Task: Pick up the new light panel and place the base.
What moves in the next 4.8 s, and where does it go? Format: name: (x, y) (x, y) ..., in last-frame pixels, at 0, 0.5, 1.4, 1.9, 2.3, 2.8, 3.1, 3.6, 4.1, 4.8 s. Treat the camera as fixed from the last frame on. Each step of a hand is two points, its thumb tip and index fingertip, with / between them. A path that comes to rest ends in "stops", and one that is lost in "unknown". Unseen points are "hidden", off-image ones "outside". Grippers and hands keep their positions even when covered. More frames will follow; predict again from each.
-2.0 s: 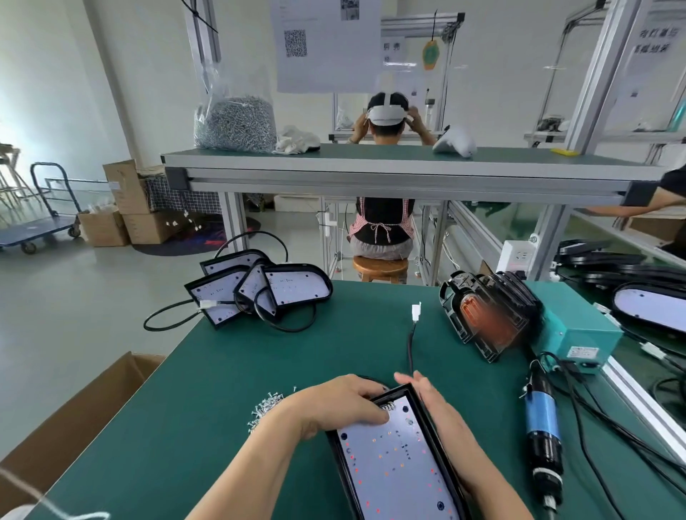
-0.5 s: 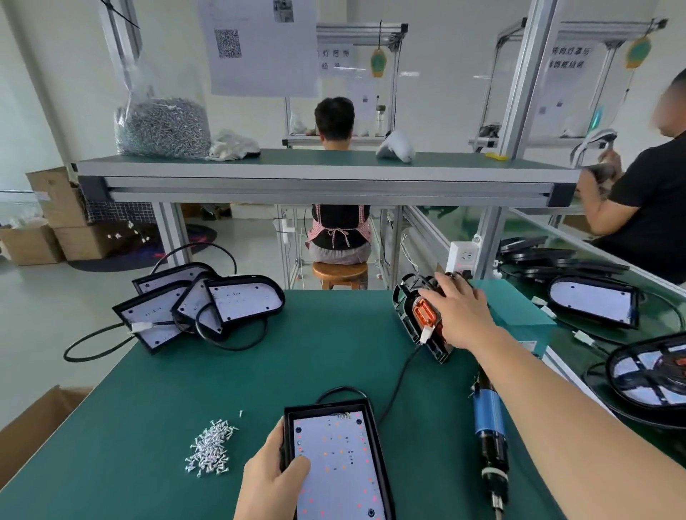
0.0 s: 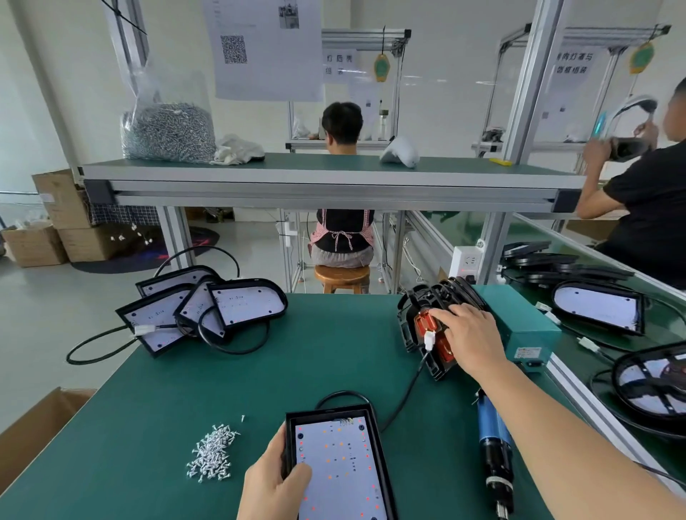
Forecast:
white LED light panel with black rim and cable: (341, 479) (341, 488) (344, 492) (343, 493) (345, 494) (349, 494) (330, 495) stops
black base frame with orange reflectors: (429, 330) (448, 263) (349, 457) (345, 476) (345, 489) (348, 489) (329, 489) stops
left hand: (300, 474)/(307, 415) (302, 470)/(317, 417) (292, 428)/(303, 417) (289, 429)/(315, 425) (311, 444)/(323, 426) (294, 416)/(300, 451) (254, 398)/(231, 399) (216, 390)/(223, 395) (229, 410)/(237, 409) (245, 402)/(252, 401)
right hand: (453, 325)/(433, 304) (475, 266)/(475, 254) (375, 378)/(367, 387) (369, 392)/(362, 394) (362, 412)/(351, 391) (373, 435)/(367, 428) (437, 417)/(439, 404) (431, 415)/(432, 422) (402, 420)/(424, 421) (400, 386)/(402, 375)

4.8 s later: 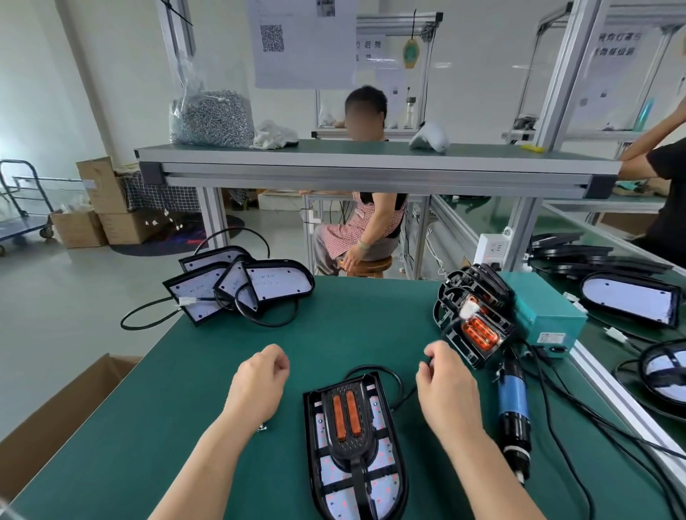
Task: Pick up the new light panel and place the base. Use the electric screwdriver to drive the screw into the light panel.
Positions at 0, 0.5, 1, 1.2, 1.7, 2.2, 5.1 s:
blue and black electric screwdriver: (513, 414) (513, 413) (521, 421) (516, 419) (556, 435) (528, 357) (514, 338)
small silver screw: hidden hidden hidden hidden (346, 380) (359, 384) (388, 386)
left hand: (278, 368)/(285, 367) (313, 364)/(317, 363) (329, 376)/(335, 376) (337, 376)/(342, 376) (338, 383)/(345, 380) (349, 388)/(354, 384) (337, 404)/(293, 386)
right hand: (423, 360)/(425, 351) (492, 406)/(530, 412) (492, 422)/(508, 422) (508, 377)/(491, 393) (555, 386)/(534, 392) (518, 314)/(505, 292) (497, 297)/(513, 303)

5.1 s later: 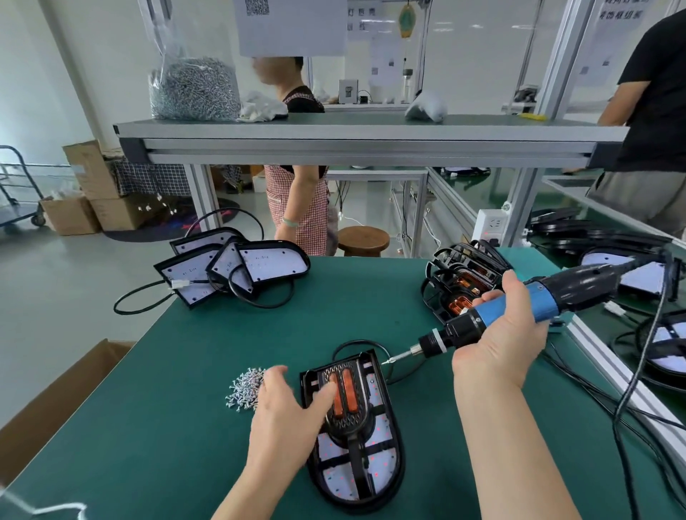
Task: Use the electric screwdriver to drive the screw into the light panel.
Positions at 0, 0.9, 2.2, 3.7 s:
white LED light panel with black rim and cable: (352, 429) (365, 425) (365, 424) (356, 422)
black base frame with orange reflectors: (350, 423) (365, 419) (365, 418) (356, 416)
blue and black electric screwdriver: (514, 308) (472, 290) (435, 287) (510, 385)
small silver screw: (385, 362) (399, 370) (396, 377) hidden
left hand: (334, 382)/(290, 365) (372, 395)/(347, 373) (376, 394)/(342, 368) (252, 398)/(263, 395)
right hand: (496, 271)/(512, 276) (451, 266)/(464, 272) (403, 287)/(414, 282) (528, 349)/(513, 355)

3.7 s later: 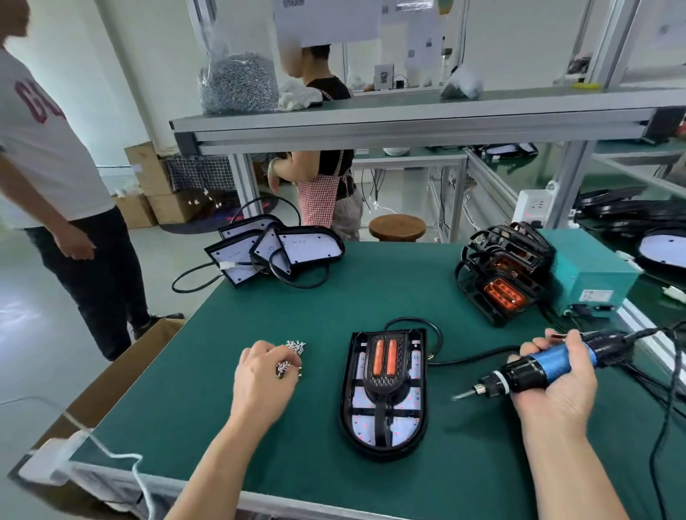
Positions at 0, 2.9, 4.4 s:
white LED light panel with black rim and cable: (384, 391) (384, 391) (402, 392)
black base frame with orange reflectors: (384, 386) (384, 386) (402, 386)
blue and black electric screwdriver: (547, 366) (538, 338) (513, 316)
small silver screw: hidden (406, 375) (431, 410)
left hand: (291, 366)/(301, 364) (393, 381)/(405, 376) (414, 383)/(381, 371)
right hand: (568, 329)/(550, 336) (539, 299)/(541, 305) (491, 284)/(499, 290)

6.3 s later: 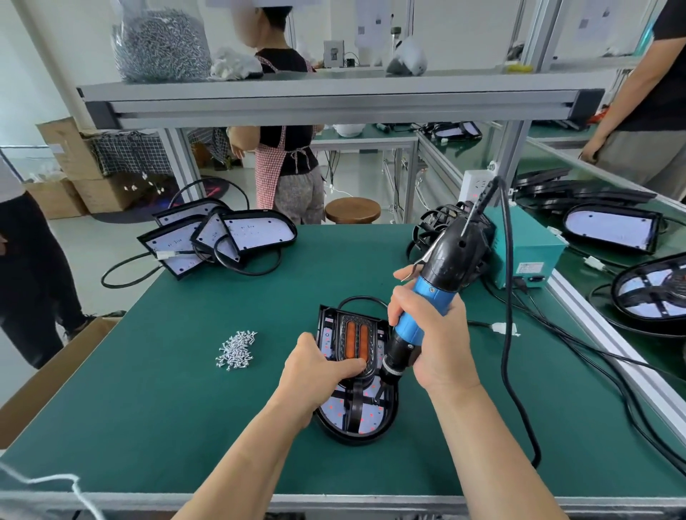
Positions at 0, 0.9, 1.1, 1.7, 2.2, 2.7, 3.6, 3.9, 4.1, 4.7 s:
white LED light panel with black rim and cable: (357, 375) (335, 376) stops
black base frame with orange reflectors: (357, 370) (334, 369) stops
blue and black electric screwdriver: (431, 297) (487, 351) (484, 351) (485, 352) (478, 342) (470, 298) (472, 300) (468, 308) (464, 318) (457, 319)
small silver screw: hidden hidden hidden hidden (300, 350) (344, 360) (347, 361) (348, 359) (353, 364) (344, 361)
left hand: (370, 363)/(334, 352) (230, 351)/(230, 355) (228, 361)/(220, 363) (218, 360)/(220, 366) (298, 354)/(293, 352) (342, 373)/(343, 362) (344, 373)/(340, 362) (343, 369)/(348, 364) (341, 369)/(351, 362) (348, 369)/(333, 327)
right hand: (395, 291)/(399, 280) (505, 314)/(479, 316) (501, 314)/(478, 315) (503, 314)/(480, 315) (497, 302)/(479, 307) (484, 256)/(469, 261) (486, 263)/(474, 269) (469, 270)/(466, 280) (468, 275)/(466, 291) (462, 275)/(459, 291)

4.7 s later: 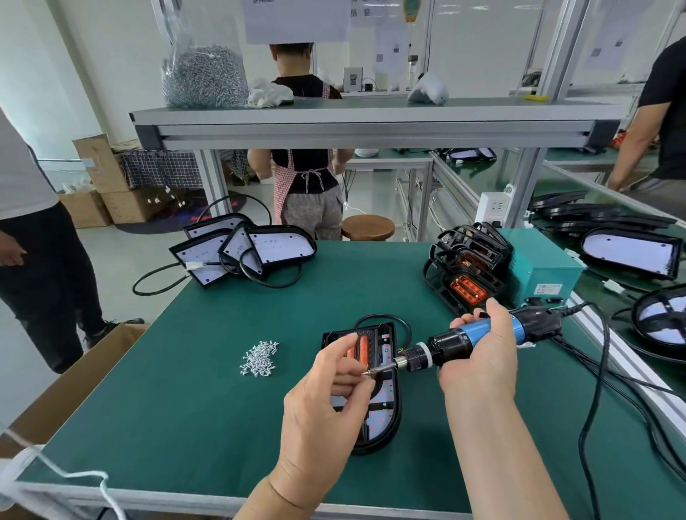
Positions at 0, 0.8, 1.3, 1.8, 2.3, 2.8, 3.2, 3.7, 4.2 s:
white LED light panel with black rim and cable: (362, 387) (377, 389) stops
black base frame with orange reflectors: (361, 380) (377, 382) (375, 386) (374, 387) (374, 389) (377, 388) (374, 386) stops
blue and black electric screwdriver: (477, 337) (467, 310) (427, 301) (407, 299) (392, 301) (391, 290) (482, 319) (494, 357) (493, 360)
small silver screw: (366, 373) (364, 389) (356, 397) (352, 401) (350, 403) hidden hidden hidden hidden
left hand: (371, 381)/(360, 339) (375, 362)/(362, 370) (370, 356)/(357, 371) (370, 356)/(350, 377) (359, 365)/(342, 372) (361, 362)/(341, 373) (351, 342)/(327, 378) (243, 381)/(246, 369) (237, 362)/(237, 368)
right hand: (482, 294)/(479, 309) (458, 273)/(464, 279) (405, 273)/(413, 282) (381, 276)/(388, 281) (356, 297)/(368, 304) (353, 284)/(351, 267) (489, 276)/(473, 285) (533, 322)/(490, 322) (531, 326)/(491, 323)

